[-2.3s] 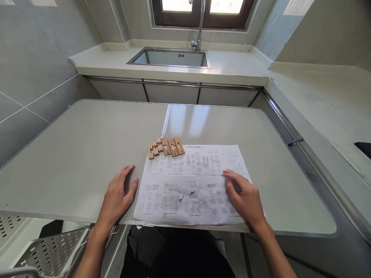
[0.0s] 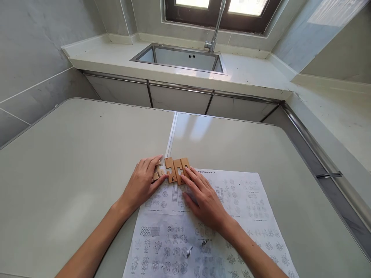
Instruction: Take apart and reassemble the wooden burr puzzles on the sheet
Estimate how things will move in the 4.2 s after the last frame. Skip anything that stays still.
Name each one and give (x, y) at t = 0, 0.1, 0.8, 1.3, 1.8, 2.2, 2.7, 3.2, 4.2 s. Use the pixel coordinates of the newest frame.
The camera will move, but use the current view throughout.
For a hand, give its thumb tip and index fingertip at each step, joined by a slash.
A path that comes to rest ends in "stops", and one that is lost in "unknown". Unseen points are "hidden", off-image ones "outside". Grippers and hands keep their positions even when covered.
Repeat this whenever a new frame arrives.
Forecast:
pale notched wooden block: (154, 176) (151, 177) (147, 177) (148, 175) (165, 199) (168, 203) (170, 204) stops
pale notched wooden block: (157, 173) (154, 174) (153, 173) (153, 171) (172, 195) (175, 200) stops
pale notched wooden block: (159, 169) (159, 167) (159, 168) (159, 166) (180, 193) (184, 197) (188, 197) (195, 193) (188, 216)
left hand: (166, 175)/(164, 157) (165, 176)/(161, 156) (163, 178)/(157, 162) (163, 176)/(155, 161) (181, 200)/(178, 179) (184, 208)/(184, 186) (186, 217)/(187, 184) (187, 218)/(186, 184) (187, 213)/(188, 187)
right hand: (187, 193)/(180, 174) (187, 193)/(180, 174) (187, 194)/(181, 175) (188, 192)/(182, 173) (193, 193)/(191, 179) (187, 199)/(186, 186) (188, 198)/(187, 187) (195, 189)/(192, 186) (185, 210)/(181, 203)

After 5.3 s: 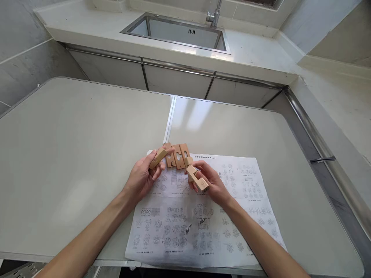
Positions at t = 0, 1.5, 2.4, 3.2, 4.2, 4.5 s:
pale notched wooden block: (154, 164) (173, 159) (176, 162) (181, 168) (186, 178) (186, 179)
pale notched wooden block: (159, 157) (190, 174) (193, 171) (199, 174) (186, 171) (186, 173)
pale notched wooden block: (197, 178) (196, 158) stops
left hand: (158, 151)/(166, 152) (174, 167)/(175, 149) (177, 173)/(178, 150) (182, 180)/(184, 157) (187, 195)/(186, 167) (187, 195)/(187, 168)
right hand: (195, 172)/(190, 172) (192, 169)/(192, 164) (196, 166)/(196, 164) (203, 168)/(196, 168) (191, 175)/(198, 178) (191, 176)/(197, 179)

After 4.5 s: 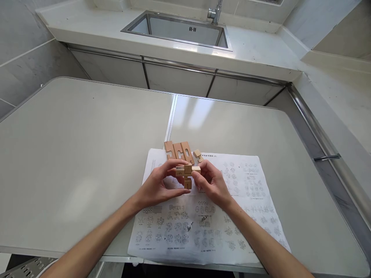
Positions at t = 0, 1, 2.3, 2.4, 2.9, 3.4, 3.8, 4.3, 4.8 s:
pale notched wooden block: (188, 177) (179, 163) (186, 176) (185, 177) (186, 178) (185, 179) (189, 176) (235, 148) (245, 153)
pale notched wooden block: (188, 171) (177, 157) (184, 171) (184, 172) (184, 173) (184, 170) (184, 174) (239, 149) (247, 154)
pale notched wooden block: (199, 156) (201, 159) (194, 172) (193, 173) (192, 175) (189, 171) (191, 179) (234, 151) (244, 156)
left hand: (189, 192)/(189, 166) (184, 175)/(175, 154) (186, 184)/(184, 165) (187, 185)/(185, 166) (188, 186)/(188, 166) (187, 189)/(185, 161) (187, 191)/(190, 160) (182, 179)/(185, 164) (181, 177)/(184, 167)
right hand: (193, 173)/(199, 177) (201, 163)/(204, 159) (193, 175)/(198, 177) (192, 175)/(198, 177) (194, 179)/(197, 182) (192, 175)/(191, 174) (197, 174)/(199, 185) (235, 151)/(232, 157) (244, 154)/(241, 158)

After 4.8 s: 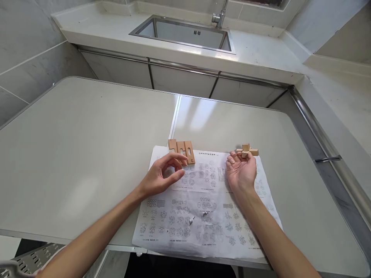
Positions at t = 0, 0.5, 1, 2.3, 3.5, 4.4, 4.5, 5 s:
flat brown wooden piece with side notch: (173, 146) (173, 146) (173, 146) (172, 152) (169, 154) (187, 165) stops
flat brown wooden piece with oval slot: (190, 152) (190, 152) (190, 152) (189, 158) (195, 161) (196, 157) stops
left hand: (184, 171)/(187, 162) (183, 170)/(185, 167) (178, 157)/(175, 166) (182, 166)/(177, 145) (171, 157)/(165, 161) (183, 166)/(182, 170) (183, 165)/(181, 170) (181, 163)/(180, 168)
right hand: (245, 152)/(242, 156) (245, 152)/(238, 156) (204, 160)/(203, 170) (189, 171)/(189, 162) (196, 164)/(199, 169) (202, 166)/(196, 157) (201, 167)/(196, 154) (197, 170)/(194, 151)

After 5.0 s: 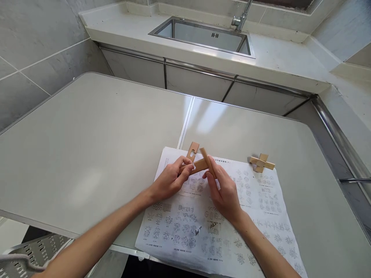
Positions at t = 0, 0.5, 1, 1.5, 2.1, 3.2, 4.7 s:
flat brown wooden piece with side notch: (198, 167) (196, 169) (198, 168) (195, 166) (191, 153) (194, 159) (193, 161)
flat brown wooden piece with side notch: (192, 151) (192, 151) (192, 151) (192, 151) hidden (206, 171) (215, 166)
flat brown wooden piece with oval slot: (208, 163) (204, 165) (198, 168) (201, 166) (194, 153) (198, 160) (198, 161)
left hand: (194, 167)/(191, 171) (194, 168)/(192, 171) (195, 170)/(196, 171) (196, 172)/(196, 164) (189, 160)/(189, 157) (193, 161)/(194, 164) (192, 162)/(195, 164)
right hand: (210, 176)/(209, 155) (205, 179)/(205, 159) (201, 182)/(200, 162) (204, 179)/(202, 159) (203, 178)/(210, 155) (205, 177)/(205, 166) (214, 166)/(214, 168)

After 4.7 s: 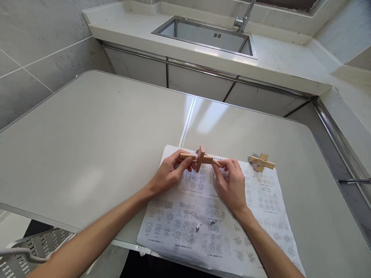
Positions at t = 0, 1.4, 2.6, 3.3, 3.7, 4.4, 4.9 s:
flat brown wooden piece with side notch: (195, 158) (194, 164) (195, 169) (196, 169) (195, 169) (199, 165) (198, 165)
flat brown wooden piece with side notch: (216, 164) (211, 162) (207, 170) (208, 167) (207, 166) (205, 165) (204, 165)
flat brown wooden piece with oval slot: (200, 158) (203, 161) (206, 168) (205, 164) stops
left hand: (193, 159)/(197, 162) (194, 167)/(198, 165) (194, 171)/(201, 170) (193, 171)/(201, 167) (195, 171)/(200, 166) stops
right hand: (215, 164)/(215, 167) (215, 169)/(216, 180) (209, 177)/(208, 186) (209, 174)/(204, 179) stops

